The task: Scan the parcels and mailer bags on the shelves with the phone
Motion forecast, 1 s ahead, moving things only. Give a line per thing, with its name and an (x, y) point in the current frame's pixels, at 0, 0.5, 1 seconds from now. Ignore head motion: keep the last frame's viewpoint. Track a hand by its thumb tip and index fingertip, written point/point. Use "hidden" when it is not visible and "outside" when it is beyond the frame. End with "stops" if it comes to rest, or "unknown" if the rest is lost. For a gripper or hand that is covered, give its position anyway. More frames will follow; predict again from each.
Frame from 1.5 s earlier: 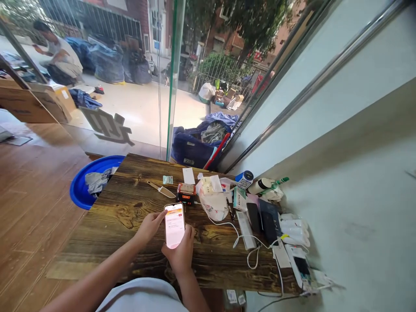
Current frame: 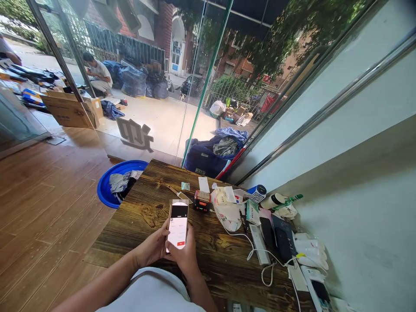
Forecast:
smartphone: (177, 224) (172, 219) (110, 241)
left hand: (173, 233)/(179, 216) (164, 224)/(174, 209) (104, 250)/(121, 221)
right hand: (172, 238)/(180, 223) (176, 215)/(174, 217) (124, 221)/(124, 229)

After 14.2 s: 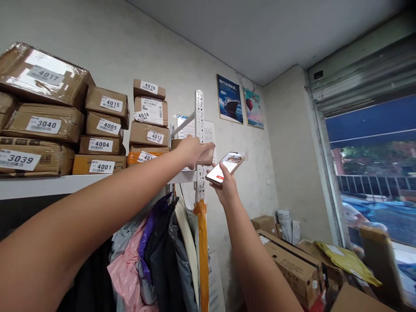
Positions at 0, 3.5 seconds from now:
smartphone: (225, 168) outside
small brown cardboard box with white label: (194, 152) (174, 161)
right hand: (219, 163)/(220, 162) outside

